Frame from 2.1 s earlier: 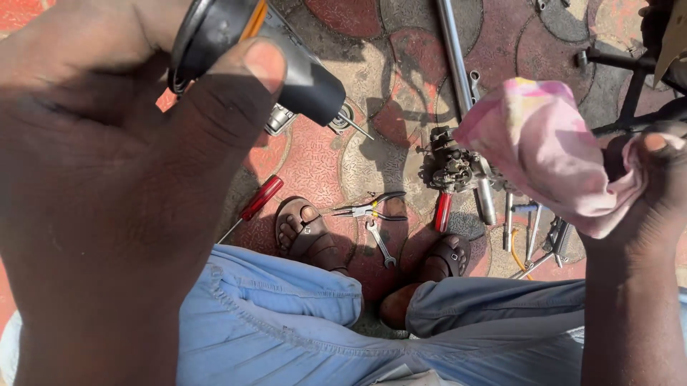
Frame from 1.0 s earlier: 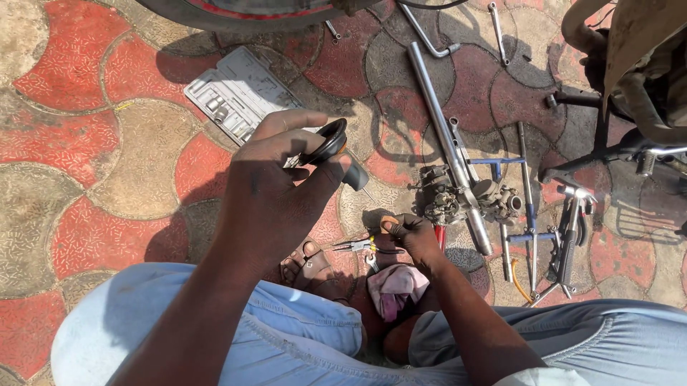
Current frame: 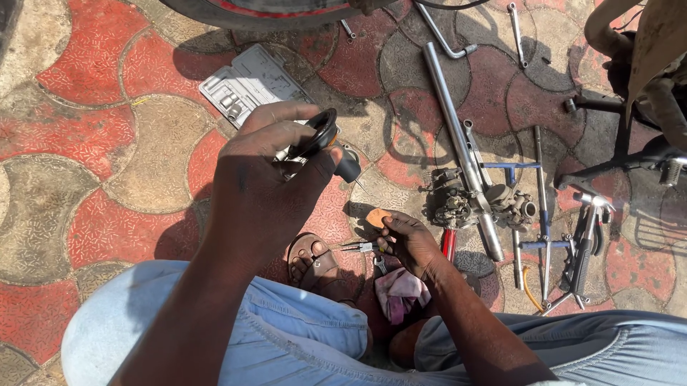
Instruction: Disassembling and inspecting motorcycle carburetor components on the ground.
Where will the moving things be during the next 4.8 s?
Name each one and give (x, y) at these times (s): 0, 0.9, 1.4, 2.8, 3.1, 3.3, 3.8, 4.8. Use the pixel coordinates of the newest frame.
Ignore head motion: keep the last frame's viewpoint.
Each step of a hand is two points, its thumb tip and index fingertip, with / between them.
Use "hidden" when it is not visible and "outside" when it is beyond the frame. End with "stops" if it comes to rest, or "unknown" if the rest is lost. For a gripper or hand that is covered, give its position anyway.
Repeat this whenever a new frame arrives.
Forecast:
black carburetor slide with diaphragm and needle: (333, 150) (208, 85) (247, 75) (288, 112) (275, 115) (260, 117) (254, 122) (254, 140)
needle-nose pliers with yellow and black handles: (363, 247) (363, 247) (363, 247) (363, 247) (363, 247) (363, 247) (356, 226) (367, 226)
left hand: (334, 156)/(332, 151) (212, 92)/(203, 103) (244, 81)/(235, 89) (299, 114)/(286, 113) (267, 115)/(270, 104) (258, 117)/(257, 100) (252, 107)/(251, 99) (256, 143)/(256, 136)
right hand: (388, 218)/(385, 220) (354, 276)/(351, 271) (369, 267)/(360, 261) (369, 220)/(392, 197) (370, 210)/(402, 191) (367, 211)/(400, 190) (366, 220)/(401, 199) (369, 223)/(401, 199)

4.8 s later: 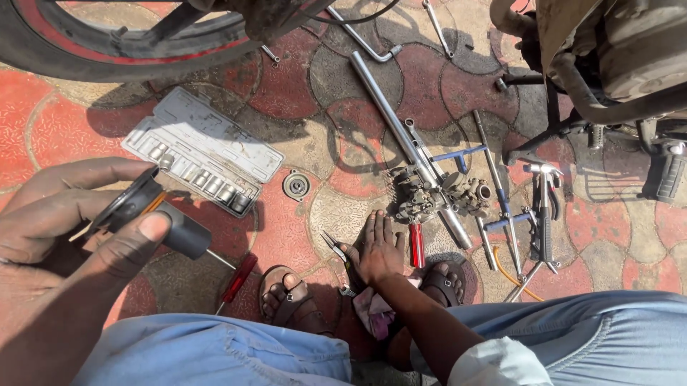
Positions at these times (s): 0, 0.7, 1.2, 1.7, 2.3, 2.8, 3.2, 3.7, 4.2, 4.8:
black carburetor slide with diaphragm and needle: (163, 222) (157, 228) (140, 226) (142, 219) (152, 224) (153, 223) (153, 222) (170, 217) (187, 210) (175, 205)
left hand: (165, 228)/(168, 214) (150, 228)/(148, 211) (138, 229)/(144, 210) (140, 224)/(147, 220) (142, 219)/(144, 211) (144, 221)/(150, 216) (149, 224)/(148, 222) (162, 219)/(156, 204) (180, 220)/(177, 207) (168, 212)/(169, 203)
right hand: (342, 246)/(369, 212) (358, 234)/(376, 211) (374, 240)/(373, 213) (353, 250)/(369, 216) (343, 254)/(369, 220) (337, 251)/(368, 221) (341, 242)/(371, 213) (341, 236)/(370, 207) (340, 234)/(370, 208) (342, 240)/(365, 213)

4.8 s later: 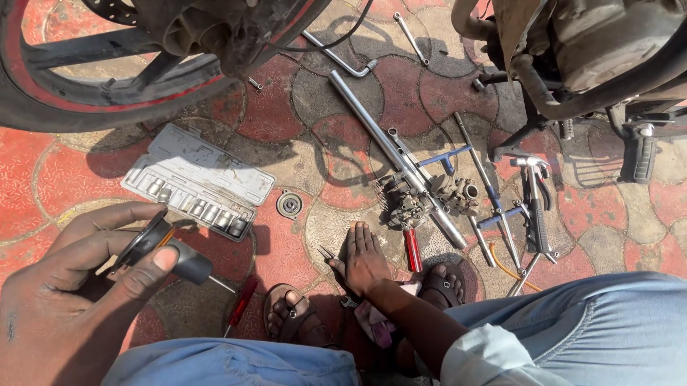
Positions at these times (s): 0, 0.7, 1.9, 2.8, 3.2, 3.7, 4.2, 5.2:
black carburetor slide with diaphragm and needle: (172, 254) (171, 268) (164, 270) (157, 267) (166, 266) (171, 264) (174, 264) (170, 272)
small orange sandpaper piece: hidden (366, 232) hidden hidden hidden hidden hidden (352, 250)
left hand: (165, 262)/(167, 253) (167, 277)/(166, 264) (166, 278)/(162, 265) (156, 265)/(158, 254) (172, 270)/(173, 267) (167, 271)/(166, 259) (168, 277)/(171, 267) (167, 277)/(169, 266)
right hand: (341, 263)/(361, 234) (342, 260)/(362, 231) (335, 260)/(362, 229) (328, 269)/(353, 234) (334, 260)/(358, 229) (340, 263)/(359, 232) (339, 266)/(357, 233) (364, 256)/(367, 244)

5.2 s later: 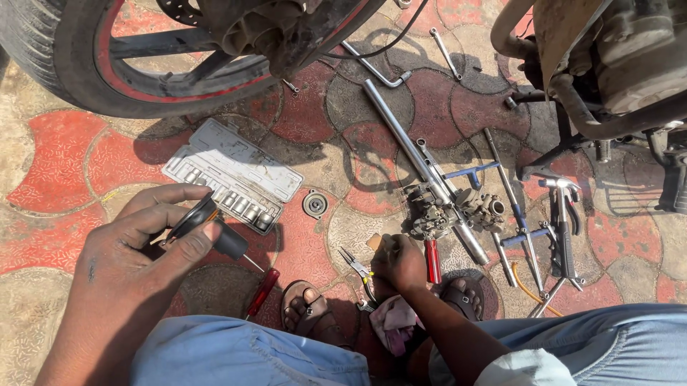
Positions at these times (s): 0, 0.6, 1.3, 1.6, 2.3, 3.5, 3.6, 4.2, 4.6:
black carburetor slide with diaphragm and needle: (215, 229) (219, 234) (270, 256) (299, 252) (297, 259) (306, 266) (303, 267) (295, 274) (300, 284)
small orange sandpaper piece: (375, 242) (366, 241) (344, 239) (330, 265) (326, 271) (326, 260) (324, 265) (314, 266) (320, 279)
left hand: (213, 232)/(214, 225) (221, 234)/(227, 231) (266, 257)/(272, 249) (306, 272)/(306, 256) (302, 277)/(310, 266) (306, 286)/(318, 284) (308, 284)/(312, 279) (294, 289)/(306, 286) (291, 284)/(305, 281)
right hand: (386, 249)/(390, 238) (364, 242)/(361, 231) (356, 242)/(359, 224) (326, 273)/(325, 254) (323, 285)/(320, 252) (331, 274)/(329, 256) (330, 282)/(326, 263) (319, 284)/(317, 265) (327, 290)/(316, 288)

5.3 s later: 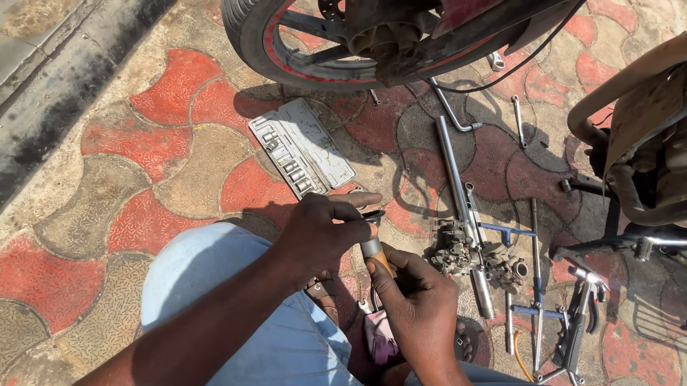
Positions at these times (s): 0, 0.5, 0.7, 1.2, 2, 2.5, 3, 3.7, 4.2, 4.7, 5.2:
black carburetor slide with diaphragm and needle: (369, 236) (376, 248) (377, 250) (374, 230) (377, 247) (387, 250) (390, 243) (392, 250) (394, 255) (393, 244) (387, 244)
small orange sandpaper piece: (381, 265) (380, 255) (380, 251) (379, 242) hidden hidden (395, 259) hidden hidden (405, 258) (388, 268)
left hand: (364, 229)/(364, 242) (378, 245)/(378, 255) (376, 240)/(377, 251) (373, 242)/(375, 250) (373, 237)/(375, 247) (385, 246)/(387, 253) (389, 248)/(395, 251) (390, 244)/(392, 250) (392, 249)/(397, 255) (391, 242)/(396, 243) (392, 244)/(394, 236)
right hand: (373, 262)/(380, 247) (385, 243)/(373, 248) (389, 260)/(376, 261) (378, 256)/(377, 243) (390, 258)/(377, 256) (400, 255)/(380, 262) (395, 264)/(391, 254) (402, 270)/(387, 271) (404, 252)/(385, 254) (407, 269)/(407, 246) (394, 264)/(389, 250)

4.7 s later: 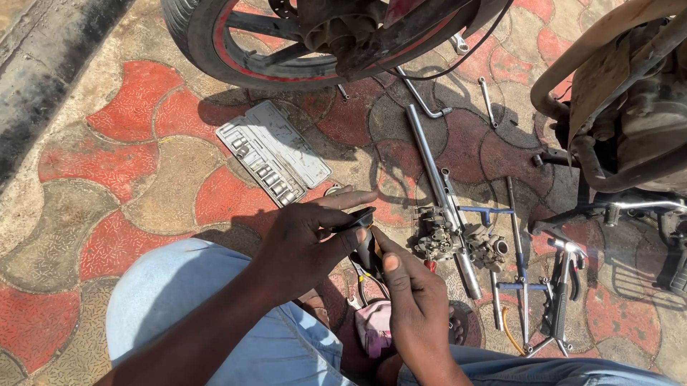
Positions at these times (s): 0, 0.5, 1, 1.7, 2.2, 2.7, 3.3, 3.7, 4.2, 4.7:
black carburetor slide with diaphragm and needle: (363, 236) (355, 238) (351, 232) (355, 238) (351, 227) (354, 233) (354, 230) (352, 234) (348, 242) (347, 229)
small orange sandpaper piece: (378, 249) (362, 260) hidden hidden (360, 248) (363, 242) (367, 234) (363, 251) (361, 247) (360, 243)
left hand: (360, 235)/(366, 235) (359, 237)/(363, 228) (359, 237)/(361, 220) (348, 230)/(357, 222) (350, 235)/(359, 225) (350, 227)/(357, 235) (357, 238)/(367, 227) (354, 242)/(363, 242) (350, 239)/(357, 249) (349, 235)/(357, 233)
right hand: (380, 260)/(379, 236) (368, 256)/(363, 242) (368, 237)/(352, 242) (373, 234)/(353, 249) (354, 258)/(361, 234) (370, 235)/(350, 235) (372, 244)/(358, 237) (362, 258)/(360, 243) (363, 257)/(352, 255) (358, 256)/(350, 250)

